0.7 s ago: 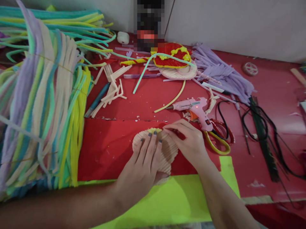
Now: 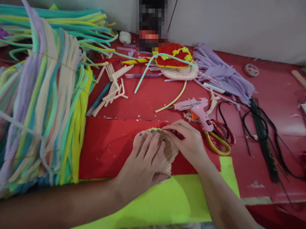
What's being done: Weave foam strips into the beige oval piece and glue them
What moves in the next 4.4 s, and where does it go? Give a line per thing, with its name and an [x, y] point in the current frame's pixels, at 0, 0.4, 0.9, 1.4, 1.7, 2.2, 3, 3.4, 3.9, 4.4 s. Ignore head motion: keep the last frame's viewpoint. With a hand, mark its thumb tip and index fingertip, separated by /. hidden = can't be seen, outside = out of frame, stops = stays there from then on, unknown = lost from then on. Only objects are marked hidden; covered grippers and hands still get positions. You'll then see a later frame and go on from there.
left hand: [168, 175]/[163, 142] [169, 174]/[163, 141] [167, 173]/[163, 142] [168, 175]/[164, 144] [167, 173]/[161, 143] [168, 174]/[156, 141] [166, 171]/[157, 141] [166, 170]/[156, 142] [165, 170]/[155, 141] [159, 164]/[155, 142]
right hand: [167, 131]/[164, 130] [167, 130]/[163, 130] [167, 130]/[163, 130] [169, 130]/[165, 129] [167, 131]/[162, 131] [166, 138]/[159, 136] stops

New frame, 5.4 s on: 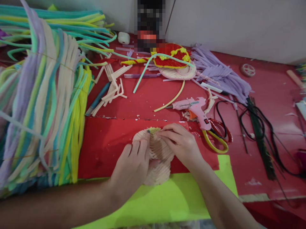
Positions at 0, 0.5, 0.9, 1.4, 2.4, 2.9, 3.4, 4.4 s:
left hand: [156, 156]/[148, 136] [155, 155]/[149, 134] [154, 157]/[150, 137] [155, 157]/[151, 137] [155, 156]/[151, 137] [155, 156]/[152, 138] [154, 155]/[152, 137] [166, 176]/[166, 155]
right hand: [163, 136]/[157, 135] [163, 135]/[157, 134] [162, 136]/[157, 134] [166, 133]/[161, 131] [164, 134]/[158, 133] [164, 134]/[158, 133] [164, 135]/[157, 134] [197, 118]/[204, 113]

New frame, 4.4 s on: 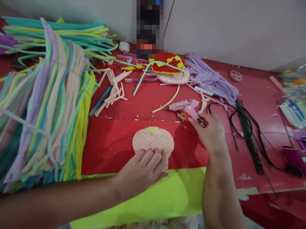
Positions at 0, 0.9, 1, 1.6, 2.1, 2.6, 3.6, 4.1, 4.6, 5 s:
pale yellow strip: [170, 102] [170, 102] [170, 102] [173, 103] [179, 122] [174, 125] [180, 129] [179, 125] [176, 125] [174, 123]
pink hot glue gun: [188, 108] [205, 106] stops
left hand: [164, 170]/[164, 151] [159, 173]/[167, 160] [159, 174]/[166, 160] [158, 179]/[162, 167] [160, 176]/[165, 161] [125, 162]/[141, 152] [162, 111]/[162, 108] [151, 127]/[156, 122] [150, 127]/[152, 126] [150, 129]/[152, 129]
right hand: [191, 118]/[197, 113] [202, 110]/[200, 105] [185, 111]/[180, 107] [167, 105]/[164, 105] [164, 119]/[160, 118] [163, 124]/[160, 124] [166, 124]/[163, 124] [164, 125]/[161, 125] [163, 127]/[160, 127] [165, 128]/[159, 129]

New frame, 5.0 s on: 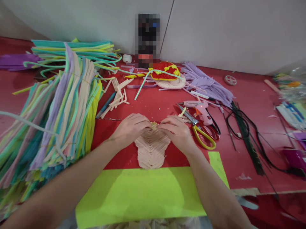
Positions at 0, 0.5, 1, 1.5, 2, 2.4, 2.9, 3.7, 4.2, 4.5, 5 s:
pale yellow strip: [171, 123] [167, 123] [165, 118] [177, 113] [178, 114] [180, 115] [180, 114] [176, 115] stops
left hand: [150, 129]/[151, 129] [150, 134]/[152, 136] [149, 129]/[151, 129] [150, 128]/[155, 124] [150, 129]/[145, 122] [150, 124]/[149, 119] [146, 119]/[146, 120] [152, 129]/[146, 125] [150, 126]/[148, 121] stops
right hand: [163, 127]/[157, 128] [161, 130]/[156, 132] [163, 126]/[159, 122] [162, 121]/[162, 126] [166, 118]/[164, 120] [164, 119]/[163, 120] [164, 120]/[163, 122] [165, 119]/[164, 119] [162, 121]/[162, 123] stops

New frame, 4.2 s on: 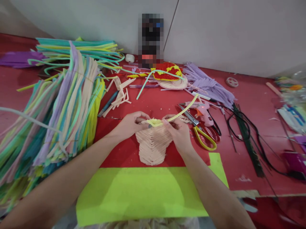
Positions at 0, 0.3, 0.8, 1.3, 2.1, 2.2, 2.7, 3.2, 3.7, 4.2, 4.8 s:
pale yellow strip: [177, 116] [178, 115] [178, 116] [179, 116] [178, 116] [179, 116] [177, 116] [174, 120] [171, 119] stops
pink hot glue gun: [202, 109] [202, 109] [202, 109] [202, 109] [202, 109] [202, 109] [202, 109] [203, 109] [211, 104] [183, 121] [181, 121]
right hand: [164, 121]/[163, 122] [164, 121]/[163, 121] [162, 122]/[163, 121] [162, 122]/[165, 119] [162, 122]/[162, 121] [161, 123]/[161, 121] [189, 112]/[183, 106] [202, 114]/[207, 113] [214, 109]/[217, 109] [208, 110]/[208, 110] [183, 128]/[187, 128]

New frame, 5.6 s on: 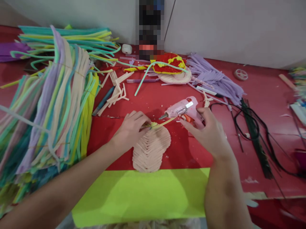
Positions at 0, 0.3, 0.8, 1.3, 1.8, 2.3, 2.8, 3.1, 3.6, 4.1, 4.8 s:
pale yellow strip: [168, 121] [167, 120] [160, 126] [160, 125] [160, 125] [160, 125] [166, 121] [166, 121] [167, 120] [167, 121] [166, 118]
pink hot glue gun: [185, 108] [180, 111] [177, 113] [175, 113] [178, 113] [180, 112] [193, 105] stops
right hand: [182, 122]/[193, 113] [179, 122]/[189, 112] [178, 124]/[186, 114] [178, 125]/[184, 116] [182, 125]/[186, 116] [183, 124]/[189, 115] [189, 117]/[201, 110] [186, 116]/[199, 111] [177, 117]/[175, 115] [164, 125]/[163, 123] [161, 124]/[162, 122]

